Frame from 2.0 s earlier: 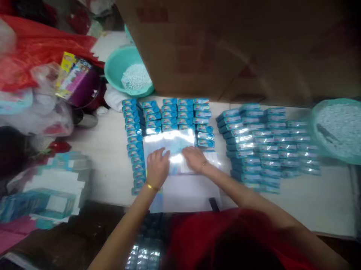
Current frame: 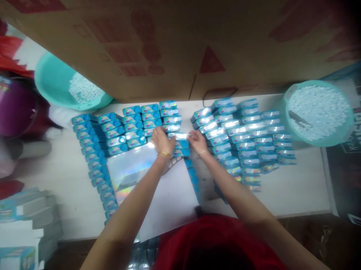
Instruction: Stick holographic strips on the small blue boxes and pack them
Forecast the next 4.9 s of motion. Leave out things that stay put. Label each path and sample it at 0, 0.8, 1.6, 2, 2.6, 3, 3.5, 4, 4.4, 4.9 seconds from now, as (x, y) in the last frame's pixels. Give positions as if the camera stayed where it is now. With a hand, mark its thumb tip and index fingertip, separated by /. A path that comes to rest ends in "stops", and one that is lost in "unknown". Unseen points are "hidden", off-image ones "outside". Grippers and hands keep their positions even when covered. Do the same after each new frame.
white backing sheet: (166, 195) (161, 200) (166, 209) (159, 206) (165, 195) (165, 195) (165, 195) (165, 195) (165, 201) (167, 211)
holographic strip: hidden hidden hidden (118, 192) (184, 144) (184, 144) (183, 143) (180, 148) stops
left hand: (174, 136)/(168, 130) (134, 179)/(132, 167) (130, 194)/(134, 191) (106, 200)/(98, 205) (174, 144)/(174, 146) (175, 143)/(177, 147) (176, 144)/(170, 137) (165, 144)/(163, 141) (132, 188)/(127, 180) (124, 190)/(130, 186)
right hand: (188, 136)/(190, 136) (170, 156)/(169, 153) (142, 174)/(142, 178) (132, 184)/(131, 182) (192, 145)/(194, 149) (193, 145)/(193, 148) (189, 146)/(193, 142) (197, 147)/(198, 146) (157, 166)/(157, 163) (133, 179)/(136, 184)

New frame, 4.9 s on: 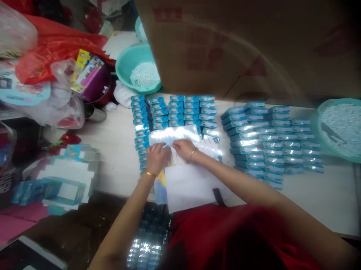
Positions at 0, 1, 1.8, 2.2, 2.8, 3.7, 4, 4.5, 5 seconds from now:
white backing sheet: (193, 180) (189, 181) (172, 161) stops
holographic strip: hidden (161, 152) (230, 164) (231, 155) (223, 155) (230, 149) (226, 147) (223, 140) (217, 138)
left hand: (167, 151)/(170, 150) (159, 156)/(158, 144) (220, 163)/(205, 143) (227, 156)/(218, 137) (217, 156)/(213, 140) (226, 152)/(222, 148) (219, 147)/(217, 148) (215, 139)/(215, 141) (212, 135)/(212, 135)
right hand: (174, 145)/(174, 150) (170, 143)/(170, 149) (241, 159)/(236, 163) (239, 155)/(237, 160) (230, 154)/(228, 158) (235, 149)/(231, 146) (236, 146)/(233, 151) (230, 141)/(228, 145) (224, 140)/(222, 142)

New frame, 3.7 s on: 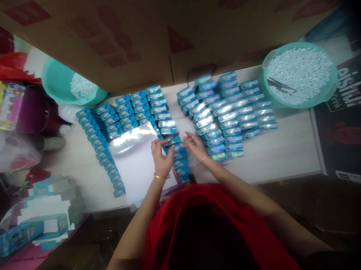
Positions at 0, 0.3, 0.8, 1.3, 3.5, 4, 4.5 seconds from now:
white backing sheet: (139, 167) (139, 167) (139, 167) (139, 167) (123, 235) (115, 218) (123, 211)
holographic sticker sheet: (116, 147) (116, 147) (116, 147) (116, 147) (116, 147) (147, 181) (147, 173)
holographic strip: (176, 142) (176, 139) (175, 132) (173, 131) hidden hidden hidden
left hand: (172, 147)/(168, 144) (169, 142)/(168, 144) (167, 134)/(167, 136) (166, 130)/(166, 130) outside outside (117, 185)/(107, 183)
right hand: (184, 139)/(184, 136) (184, 136)/(185, 140) (182, 131)/(182, 135) (179, 130)/(180, 132) unknown

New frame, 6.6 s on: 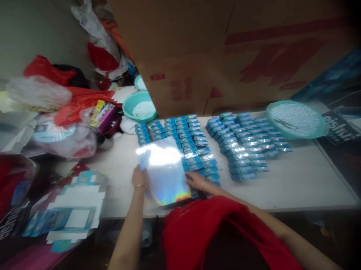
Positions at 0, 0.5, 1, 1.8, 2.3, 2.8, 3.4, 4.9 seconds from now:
holographic sticker sheet: (164, 171) (163, 169) (167, 198) (160, 190) (167, 179) (171, 171) (172, 167) (171, 157)
holographic strip: hidden hidden hidden hidden hidden hidden (183, 136) (210, 151)
left hand: (144, 169)/(141, 165) (144, 165)/(141, 166) (145, 178)/(142, 166) (137, 168)/(134, 171) (170, 152)/(168, 157) unknown
right hand: (186, 181)/(184, 176) (172, 149)/(174, 133) (158, 168)/(155, 163) (171, 166)/(175, 169) (176, 151)/(177, 153) (181, 138)/(186, 144) (182, 132)/(185, 137) (214, 146)/(215, 150)

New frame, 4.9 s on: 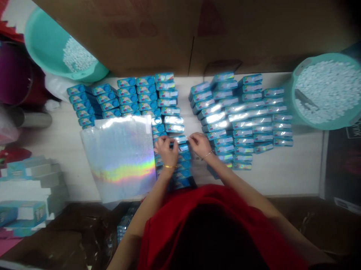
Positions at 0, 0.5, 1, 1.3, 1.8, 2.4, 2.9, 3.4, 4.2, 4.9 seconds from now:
holographic strip: hidden hidden hidden hidden (140, 116) (143, 146) (186, 163) (187, 156) (181, 158) (181, 158)
left hand: (176, 140)/(175, 142) (173, 149)/(178, 141) (140, 118)/(140, 118) (141, 124)/(140, 122) (140, 121)/(141, 118) (136, 152)/(131, 154) (178, 164)/(176, 167) (181, 158)/(179, 160) (154, 143)/(156, 135) (138, 126)/(142, 123)
right hand: (189, 138)/(190, 142) (192, 145)/(183, 138) (150, 119)/(149, 112) (144, 121)/(147, 123) (143, 116)/(146, 120) (148, 121)/(147, 121) (195, 162)/(196, 166) (195, 155)/(196, 159) (184, 148)/(179, 136) (146, 134)/(143, 123)

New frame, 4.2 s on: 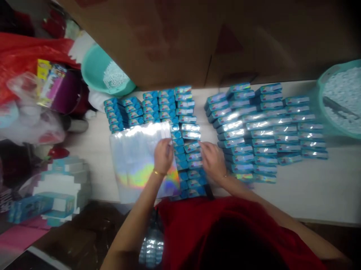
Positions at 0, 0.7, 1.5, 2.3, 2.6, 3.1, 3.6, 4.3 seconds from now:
holographic strip: hidden hidden (201, 181) (202, 170) stops
left hand: (173, 147)/(175, 140) (158, 131)/(161, 128) (195, 182)/(192, 183) (197, 173)/(194, 172) (194, 183)/(199, 174) (152, 130)/(154, 124) (154, 133)/(156, 132) (190, 195)/(187, 196)
right hand: (201, 154)/(196, 141) (165, 139)/(162, 129) (210, 184)/(212, 188) (210, 171)/(209, 169) (211, 180)/(206, 169) (173, 144)/(167, 135) (165, 141)/(161, 132) (207, 197)/(209, 201)

